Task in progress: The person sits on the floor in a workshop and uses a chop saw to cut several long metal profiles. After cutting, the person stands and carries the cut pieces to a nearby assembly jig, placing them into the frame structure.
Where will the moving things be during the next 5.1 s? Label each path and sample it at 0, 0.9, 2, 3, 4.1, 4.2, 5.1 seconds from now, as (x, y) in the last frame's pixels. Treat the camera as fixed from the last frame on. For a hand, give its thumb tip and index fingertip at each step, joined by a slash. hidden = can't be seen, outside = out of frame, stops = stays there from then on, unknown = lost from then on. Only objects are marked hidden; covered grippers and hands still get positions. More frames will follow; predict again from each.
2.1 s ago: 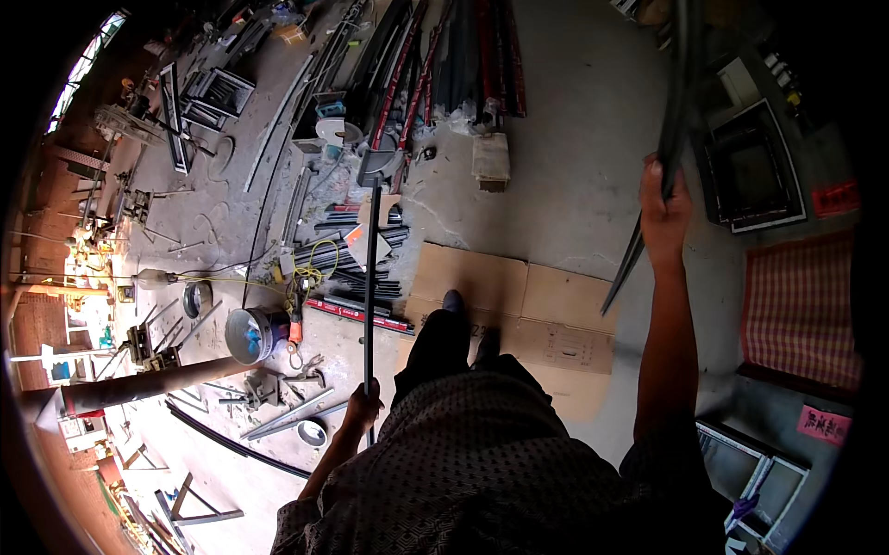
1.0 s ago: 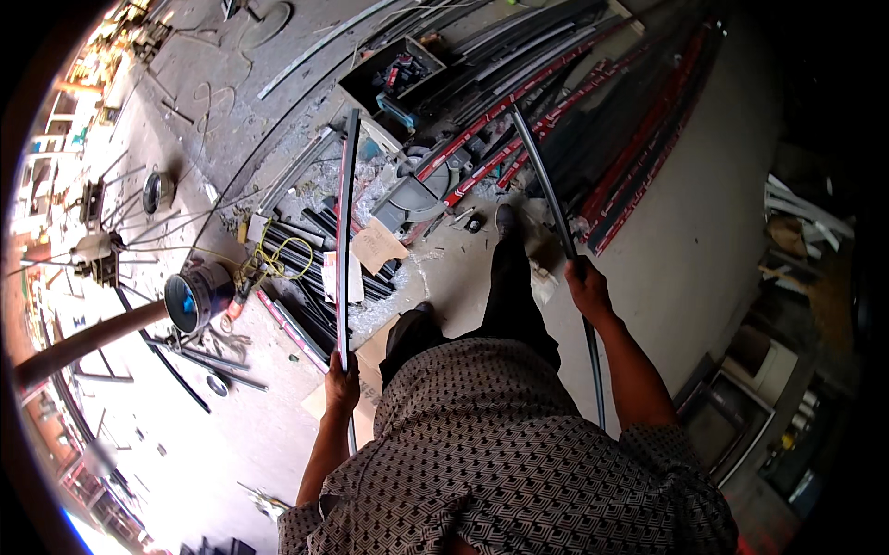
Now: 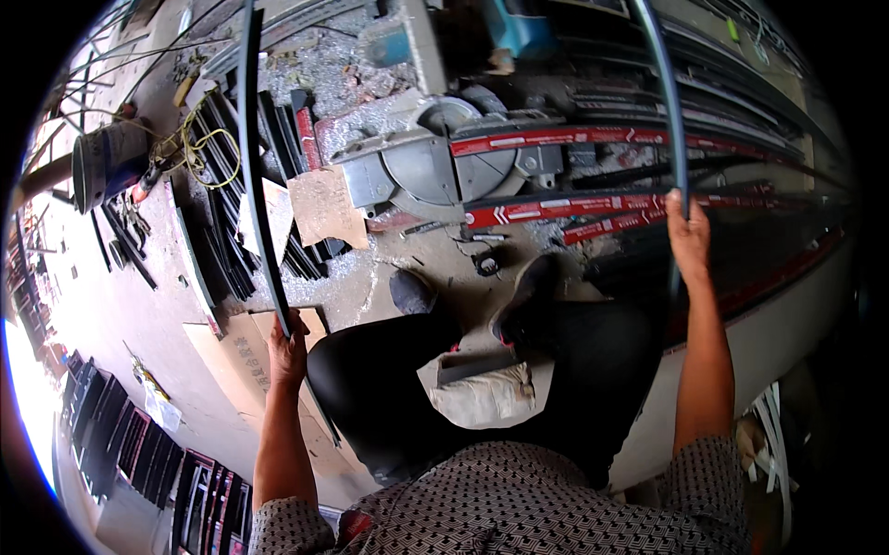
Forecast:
black metal profile: (267, 250) (141, 359) (300, 297) (369, 275) (294, 353) (314, 373) (398, 336)
black metal profile with red film: (681, 180) (358, 185) (329, 269) (397, 289) stops
left hand: (295, 312)/(300, 319) (178, 383)/(192, 382) (318, 293)/(338, 288) (390, 315)/(399, 315) (337, 420)/(350, 429) (352, 429)/(366, 435) (390, 325)/(421, 332)
right hand: (674, 193)/(669, 201) (326, 325)/(331, 317) (391, 413)/(387, 412) (464, 328)/(459, 321) (283, 361)/(286, 275) (282, 372)/(290, 314) (385, 311)/(404, 297)

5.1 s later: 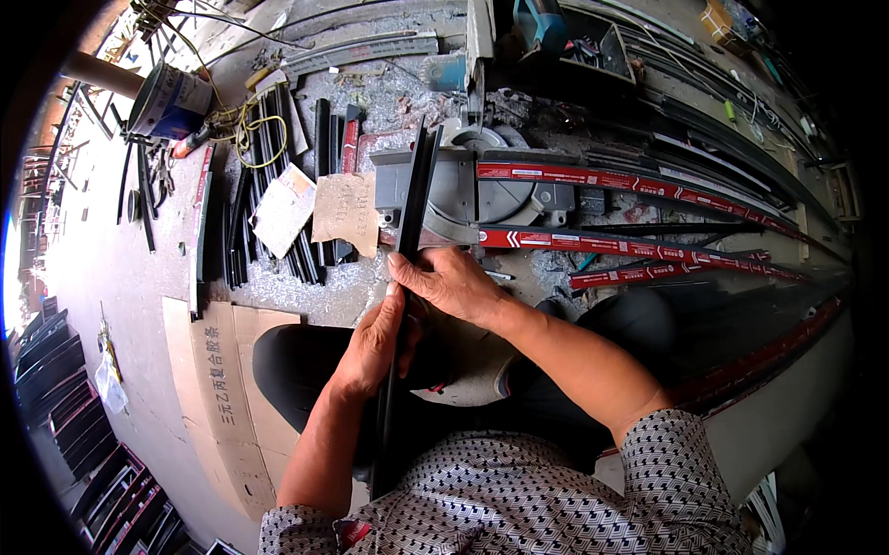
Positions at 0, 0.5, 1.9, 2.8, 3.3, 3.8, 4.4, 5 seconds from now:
black metal profile: (394, 312) (413, 289) (458, 283) (473, 279) stops
chop saw head with blue handle: (514, 35) (514, 35) (520, 64) (522, 66) (523, 73) (523, 76) stops
left hand: (391, 289)/(420, 320) (409, 274)/(433, 313) (457, 271)/(477, 311) (467, 266)/(488, 310) stops
right hand: (393, 265)/(410, 281) (625, 17)/(620, 19) outside outside outside/(529, 2) stops

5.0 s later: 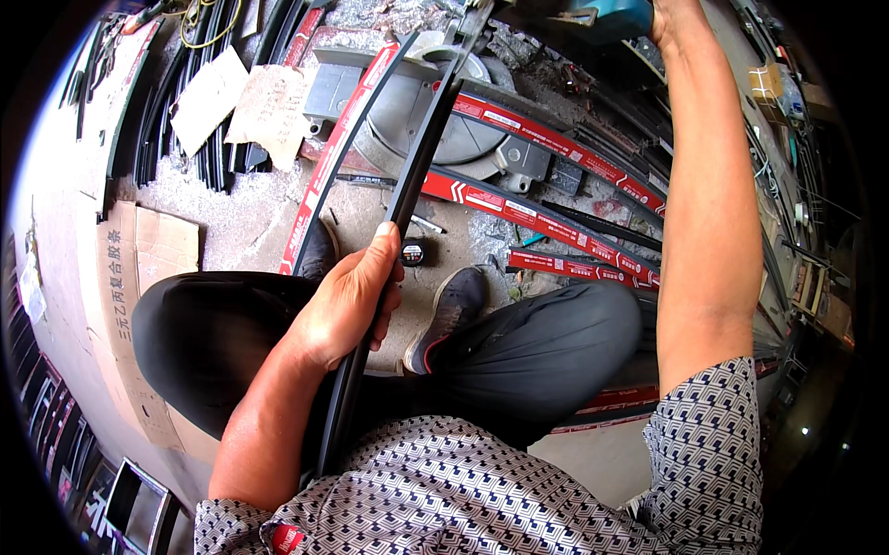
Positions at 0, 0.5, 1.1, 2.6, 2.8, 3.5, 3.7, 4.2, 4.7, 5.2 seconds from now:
black metal profile: (390, 243) (388, 240) hidden (380, 234) (383, 232) (380, 230) (380, 231) (378, 232) (372, 230) (369, 230)
chop saw head with blue handle: (549, 17) (544, 15) (544, 13) (524, 24) (530, 24) (526, 25) (526, 27) (526, 29) (524, 31) (521, 36)

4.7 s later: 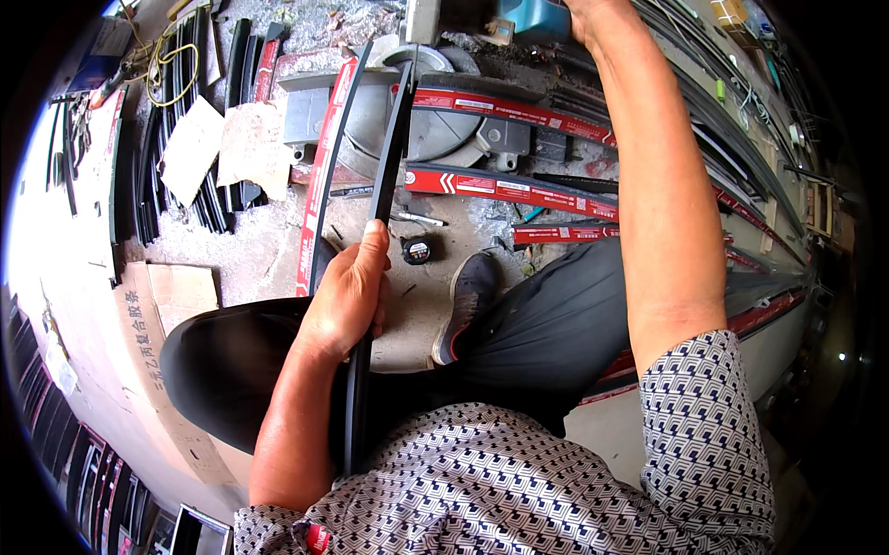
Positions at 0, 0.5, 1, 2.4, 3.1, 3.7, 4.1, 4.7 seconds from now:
black metal profile: (376, 241) (361, 245) (355, 238) (148, 256) (263, 243) (268, 259) stops
black metal profile with red film: (308, 253) (308, 253) (308, 253) (308, 253) (308, 253) (308, 242) (311, 236) (250, 241)
chop saw head with blue handle: (475, 17) (473, 22) (471, 20) outside outside outside outside outside
left hand: (379, 224)/(388, 275) (380, 223)/(385, 274) (379, 218)/(386, 269) (163, 222)/(178, 233) (275, 204)/(293, 222) (321, 233)/(309, 213) (334, 233)/(325, 228) (254, 229)/(275, 253)

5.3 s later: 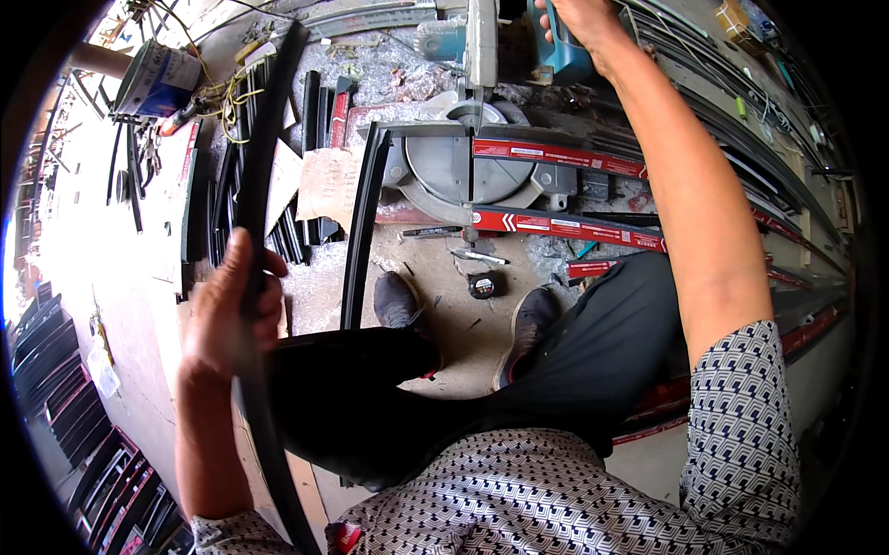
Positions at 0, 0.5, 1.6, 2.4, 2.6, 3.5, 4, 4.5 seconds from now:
black metal profile with red film: (246, 291) (412, 332) (439, 315) (448, 311) (449, 310) (451, 305) stops
chop saw head with blue handle: (517, 39) (515, 53) (522, 59) (524, 52) (524, 53) (518, 61) (517, 65) (516, 69)
left hand: (242, 233)/(281, 276) (414, 319)/(437, 357) (443, 307)/(466, 344) (452, 303)/(476, 338) (454, 303)/(478, 338) (455, 294)/(476, 335) stops

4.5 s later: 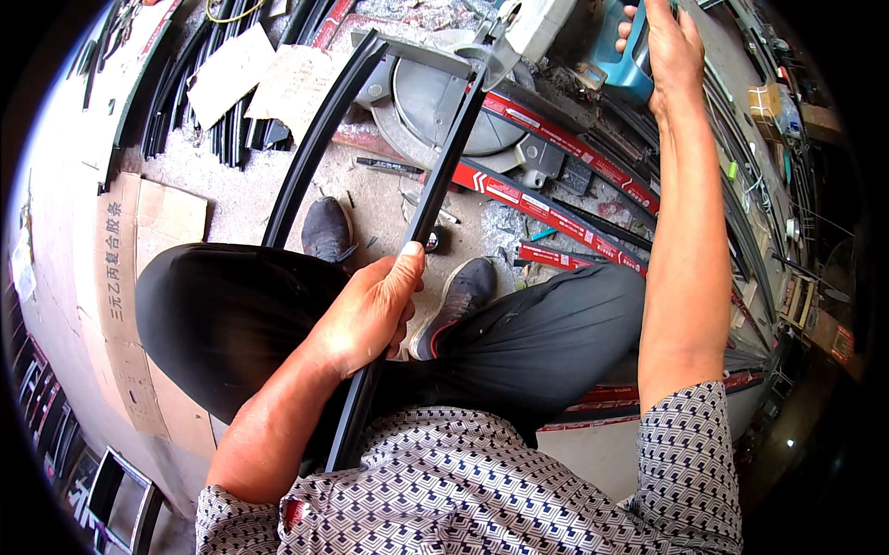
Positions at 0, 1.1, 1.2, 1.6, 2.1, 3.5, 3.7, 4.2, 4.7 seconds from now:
black metal profile with red film: (410, 257) (402, 254) (403, 254) (401, 253) (399, 252) (387, 247) (352, 214) (330, 243) (290, 211)
chop saw head with blue handle: (571, 39) (568, 36) (569, 37) (566, 38) (562, 41) (560, 46) (556, 41) (562, 28) (570, 8)
left hand: (417, 245)/(421, 297) (411, 243)/(414, 293) (412, 242)/(414, 293) (410, 243)/(409, 291) (411, 240)/(404, 288) (400, 236)/(393, 274) (376, 214)/(377, 247) (337, 235)/(367, 274) (243, 301)/(329, 328)
right hand: outside/(645, 3) outside/(639, 1) outside/(640, 2) outside/(639, 2) outside/(638, 1) (645, 1)/(638, 5) outside/(635, 3) outside/(629, 0) outside

